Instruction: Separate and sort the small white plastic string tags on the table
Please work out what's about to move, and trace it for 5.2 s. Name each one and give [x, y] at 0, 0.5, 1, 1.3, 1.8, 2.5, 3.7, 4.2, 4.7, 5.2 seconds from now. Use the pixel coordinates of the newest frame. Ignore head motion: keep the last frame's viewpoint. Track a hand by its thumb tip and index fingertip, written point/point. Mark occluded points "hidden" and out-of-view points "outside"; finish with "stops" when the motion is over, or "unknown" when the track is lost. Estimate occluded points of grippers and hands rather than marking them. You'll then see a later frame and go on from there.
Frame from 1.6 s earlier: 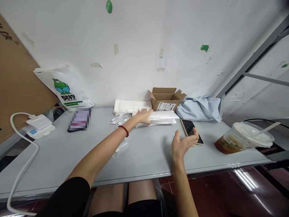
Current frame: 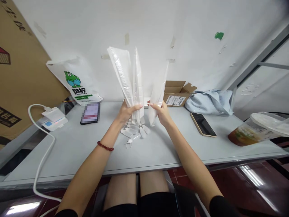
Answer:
stack of white padded envelopes: [135, 86] [131, 87] [134, 88] [141, 88] [138, 89] [138, 89] [144, 87] [142, 90] [146, 89] [159, 84]
left hand: [143, 105]/[142, 97] [139, 101]/[135, 93] [142, 102]/[135, 92] [144, 103]/[135, 91] [144, 103]/[136, 92] [144, 103]/[138, 95] [143, 102]/[138, 94] [146, 105]/[150, 98] [145, 107]/[145, 102] [140, 105]/[139, 104]
right hand: [150, 103]/[151, 99] [152, 93]/[152, 92] [149, 96]/[151, 91] [144, 101]/[147, 93] [146, 102]/[147, 92] [144, 105]/[144, 96] [146, 109]/[144, 102] unknown

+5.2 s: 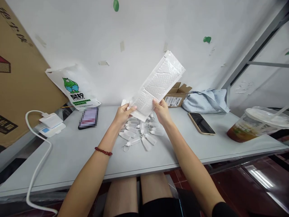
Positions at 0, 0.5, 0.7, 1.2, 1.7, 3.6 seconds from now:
stack of white padded envelopes: [155, 86] [132, 98] [133, 106] [137, 103] [142, 100] [142, 103]
left hand: [137, 107]/[136, 106] [112, 101]/[112, 100] [114, 103]/[115, 104] [120, 104]/[119, 99] [129, 100]/[123, 97] [104, 156]/[108, 135]
right hand: [154, 99]/[154, 98] [160, 98]/[162, 96] [153, 104]/[154, 101] [153, 107]/[152, 108] [153, 105]/[152, 107] [181, 158]/[171, 149]

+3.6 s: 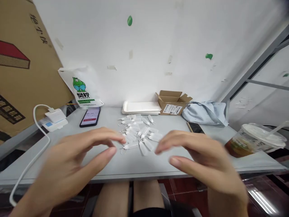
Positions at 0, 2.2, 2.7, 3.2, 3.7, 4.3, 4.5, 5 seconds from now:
pile of white plastic string tags: [139, 132] [155, 125] [158, 122] stops
right hand: [174, 162]/[166, 152] [158, 135]/[170, 120] unknown

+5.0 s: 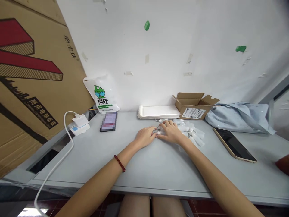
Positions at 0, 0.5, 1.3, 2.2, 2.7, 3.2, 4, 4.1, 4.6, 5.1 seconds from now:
small bunch of white string tags: [159, 129] [160, 128] [160, 135] [159, 129] [157, 129] [169, 122] [161, 126] [158, 128] [158, 129] [158, 131]
left hand: [155, 134]/[157, 129] [153, 130]/[154, 123] [153, 131]/[154, 126] [160, 132]/[158, 129] [156, 124]/[155, 132] [158, 129]/[158, 127] [152, 127]/[152, 131] [151, 126]/[152, 130] [152, 125]/[152, 128] [156, 127]/[155, 130]
right hand: [155, 135]/[159, 126] [158, 133]/[160, 129] [166, 138]/[162, 135] [157, 134]/[157, 126] [155, 135]/[156, 125] [163, 125]/[166, 123] [157, 129]/[161, 127] [155, 129]/[158, 128] [152, 135]/[156, 128] [153, 137]/[155, 126]

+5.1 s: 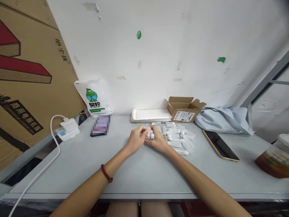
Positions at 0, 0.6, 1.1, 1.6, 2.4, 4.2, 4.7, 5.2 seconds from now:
left hand: [149, 130]/[148, 133] [134, 123]/[133, 121] [143, 134]/[144, 134] [146, 131]/[148, 133] [146, 130]/[145, 134] unknown
right hand: [146, 140]/[148, 129] [150, 136]/[150, 131] [151, 135]/[150, 129] [150, 137]/[148, 131] [149, 137]/[146, 133] stops

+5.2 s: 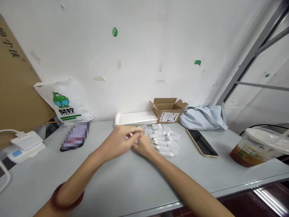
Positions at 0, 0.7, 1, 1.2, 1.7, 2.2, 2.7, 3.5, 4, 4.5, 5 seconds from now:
left hand: [136, 132]/[139, 131] [131, 136]/[131, 140] [130, 134]/[130, 138] [128, 130]/[128, 132] [132, 138]/[132, 141] [125, 130]/[126, 134] [127, 136]/[127, 134] [130, 138]/[132, 136] [132, 138]/[131, 142] [132, 142]/[130, 145] [132, 144]/[127, 146]
right hand: [132, 141]/[132, 135] [132, 143]/[131, 138] [132, 143]/[131, 137] [132, 142]/[131, 136] [132, 141]/[132, 136] [134, 140]/[133, 135] [133, 141]/[133, 136] [129, 146]/[131, 139] [133, 145]/[133, 136] [131, 148]/[133, 139] [131, 151]/[133, 140]

